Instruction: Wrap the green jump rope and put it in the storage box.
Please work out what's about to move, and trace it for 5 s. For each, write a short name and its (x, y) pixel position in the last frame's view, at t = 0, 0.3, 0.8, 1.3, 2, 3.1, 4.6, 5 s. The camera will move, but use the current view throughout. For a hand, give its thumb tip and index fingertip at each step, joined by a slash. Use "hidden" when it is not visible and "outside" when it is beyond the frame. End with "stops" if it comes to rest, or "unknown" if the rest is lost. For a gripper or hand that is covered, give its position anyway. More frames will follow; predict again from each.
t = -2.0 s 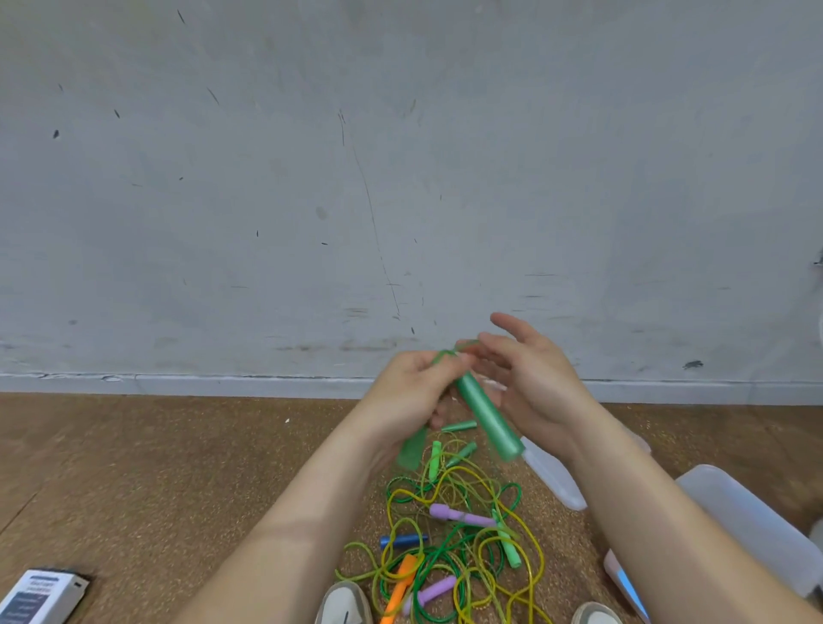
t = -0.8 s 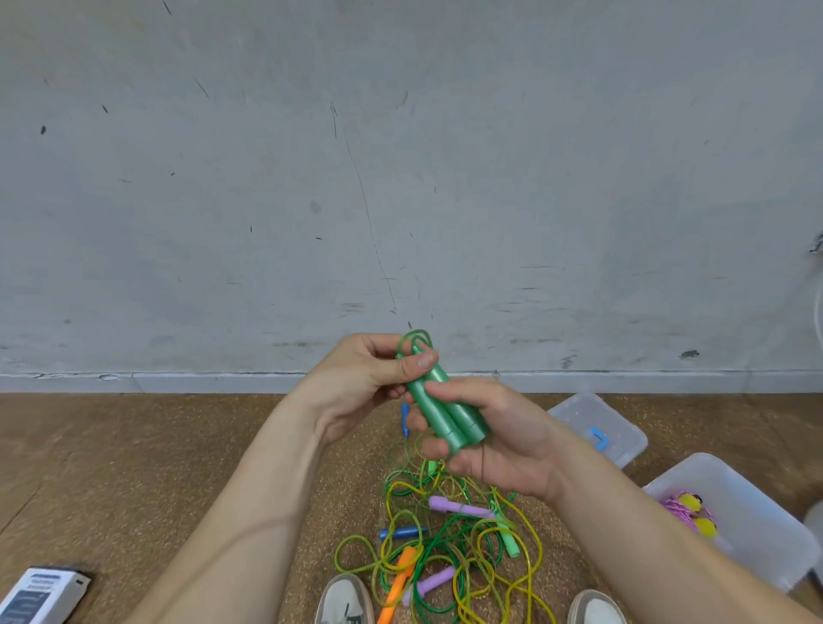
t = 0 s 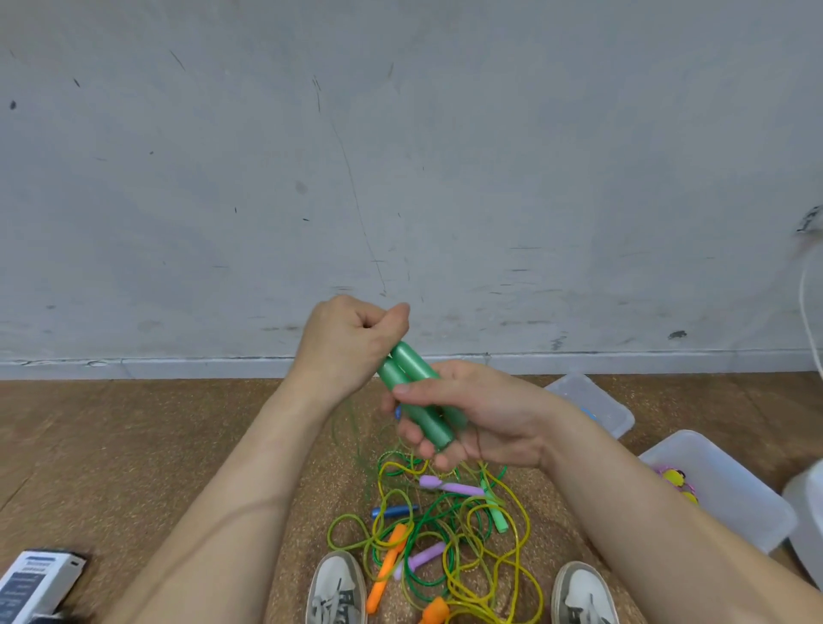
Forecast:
green jump rope with shiny green handles: (418, 386) (428, 338) (467, 343) (443, 353) (422, 397) (434, 427) (484, 310) (443, 388)
left hand: (410, 304)/(363, 346) (400, 278)/(412, 317) (436, 365)/(451, 349) (449, 365)/(437, 362) (443, 357)/(426, 376) (441, 411)/(446, 393) (439, 343)/(448, 337) (431, 372)/(440, 367)
right hand: (387, 394)/(386, 408) (397, 361)/(417, 373) (451, 384)/(464, 371) (439, 370)/(446, 363) (413, 430)/(423, 448) (430, 453)/(465, 445) (471, 332)/(485, 314) (447, 403)/(460, 375)

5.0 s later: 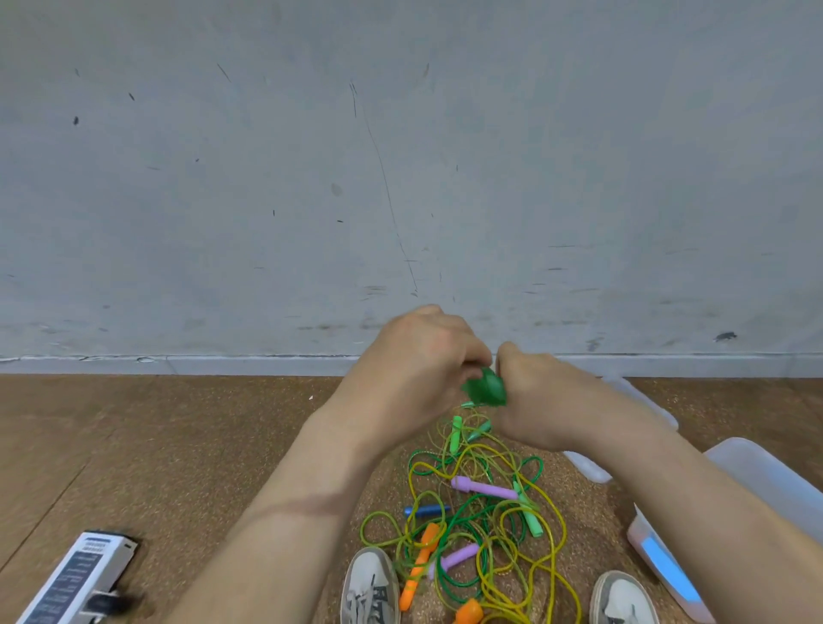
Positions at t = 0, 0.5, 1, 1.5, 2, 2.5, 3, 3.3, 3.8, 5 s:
green jump rope with shiny green handles: (485, 389) (468, 408) (482, 348) (515, 317) (497, 333) (442, 404) (477, 339) (498, 326) (480, 410) (500, 390)
left hand: (475, 372)/(482, 367) (459, 389)/(460, 384) (487, 357)/(480, 383) (482, 352)/(476, 354) (500, 365)/(497, 357) (453, 364)/(449, 362) (453, 350)/(459, 373) (482, 374)/(475, 382) (492, 388)/(490, 359) (498, 386)/(491, 374)
right hand: (488, 403)/(500, 376) (491, 406)/(482, 393) (517, 396)/(494, 392) (517, 364)/(504, 359) (500, 362)/(517, 371) (467, 413)/(485, 407) (494, 385)/(498, 389) (499, 362)/(512, 371) (487, 422)/(491, 406) (493, 416)/(507, 411)

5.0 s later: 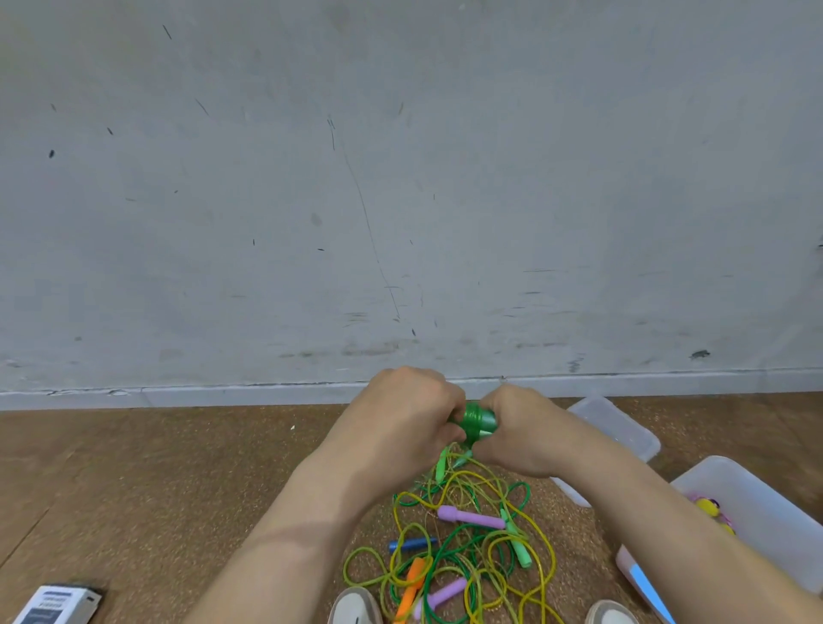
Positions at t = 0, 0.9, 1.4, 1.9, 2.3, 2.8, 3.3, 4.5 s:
green jump rope with shiny green handles: (477, 421) (462, 368) (471, 405) (432, 466) (431, 423) (482, 362) (446, 452) (451, 414)
left hand: (474, 417)/(467, 405) (449, 376)/(443, 421) (470, 411)/(461, 406) (435, 438)/(422, 430) (422, 414)/(431, 412) (447, 402)/(441, 414) (455, 418)/(444, 402) (446, 402)/(427, 407)
right hand: (472, 447)/(485, 442) (460, 425)/(459, 429) (474, 428)/(492, 426) (450, 500)/(472, 470) (413, 408)/(439, 459) (467, 342)/(480, 405) (435, 390)/(487, 459) (441, 381)/(494, 439)

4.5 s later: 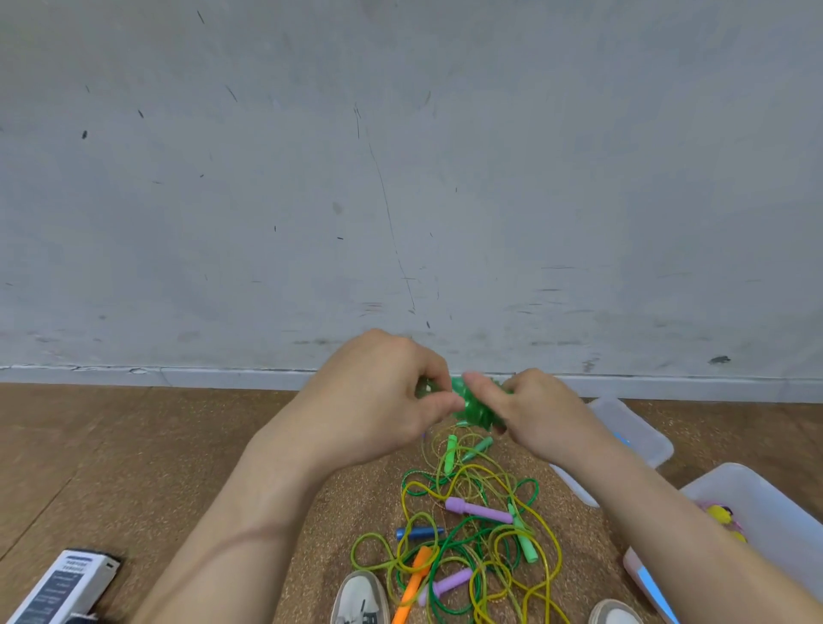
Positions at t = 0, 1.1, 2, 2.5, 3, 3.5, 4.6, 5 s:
green jump rope with shiny green handles: (472, 404) (492, 370) (491, 365) (482, 357) (480, 362) (475, 363) (469, 383) (483, 368)
left hand: (469, 390)/(450, 395) (469, 378)/(458, 394) (475, 393)/(475, 370) (452, 334)/(434, 307) (447, 337)/(455, 329) (444, 346)/(445, 331) (440, 341)/(450, 353) (447, 322)/(459, 341)
right hand: (461, 371)/(512, 432) (483, 348)/(490, 386) (483, 349)/(474, 356) (460, 352)/(462, 356) (458, 355)/(462, 361) (449, 365)/(456, 361) (455, 368)/(453, 387) (483, 338)/(455, 372)

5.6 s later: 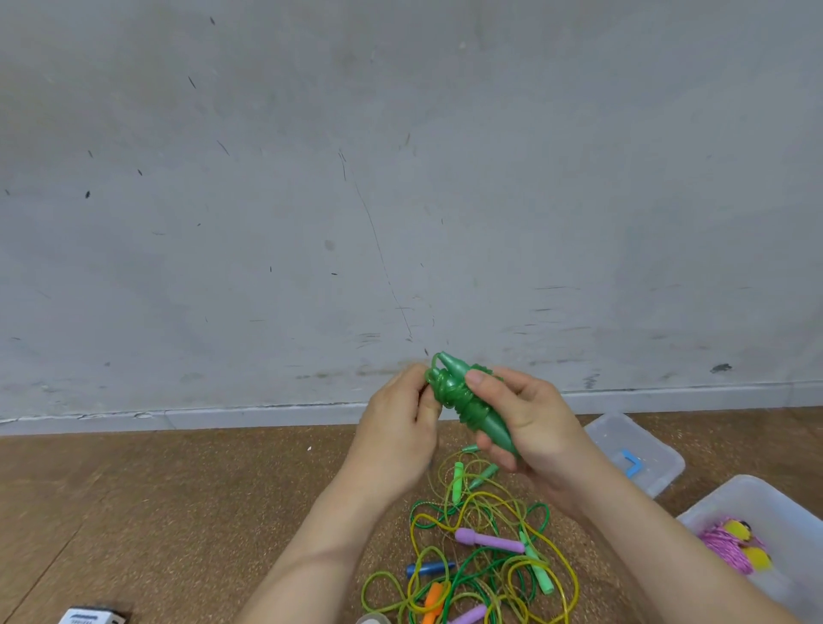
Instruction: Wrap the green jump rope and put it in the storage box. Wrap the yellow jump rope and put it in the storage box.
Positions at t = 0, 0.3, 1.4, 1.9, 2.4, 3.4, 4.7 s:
green jump rope with shiny green handles: (468, 400) (483, 404) (714, 512) (763, 562) (700, 583) (681, 574) (681, 574)
yellow jump rope with orange handles: (490, 573) (490, 573) (490, 573) (490, 573) (490, 573) outside (451, 437)
left hand: (435, 382)/(440, 398) (466, 385)/(453, 401) (737, 546)/(734, 531) (764, 559)/(770, 569) (702, 603)/(726, 609) outside/(489, 615) (434, 346)/(437, 337)
right hand: (469, 371)/(457, 379) (465, 364)/(459, 391) (714, 454)/(675, 481) (772, 571)/(762, 570) (721, 608)/(717, 592) outside (438, 354)/(425, 371)

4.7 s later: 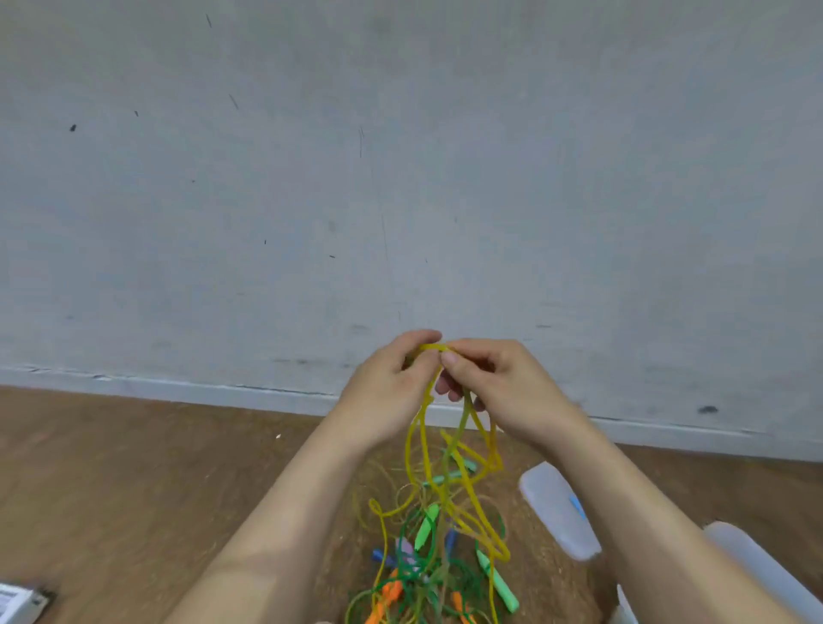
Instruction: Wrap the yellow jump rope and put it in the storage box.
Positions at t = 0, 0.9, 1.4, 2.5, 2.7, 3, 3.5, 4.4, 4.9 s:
yellow jump rope with orange handles: (444, 450) (378, 395) (373, 406) (422, 455) (430, 465) (434, 460) (377, 454) (417, 472) (401, 469)
left hand: (443, 348)/(445, 339) (294, 299)/(292, 314) (344, 319)/(339, 337) (399, 341)/(409, 377) (465, 423)/(422, 328) (469, 436)/(440, 480) (264, 298)/(297, 336) (470, 468)/(480, 456) (397, 323)/(414, 354)
right hand: (445, 358)/(429, 375) (501, 419)/(510, 433) (491, 372)/(530, 345) (458, 313)/(445, 338) (465, 316)/(460, 338) (488, 309)/(484, 334) (401, 518)/(403, 513) (511, 302)/(509, 317) (427, 453)/(406, 472)

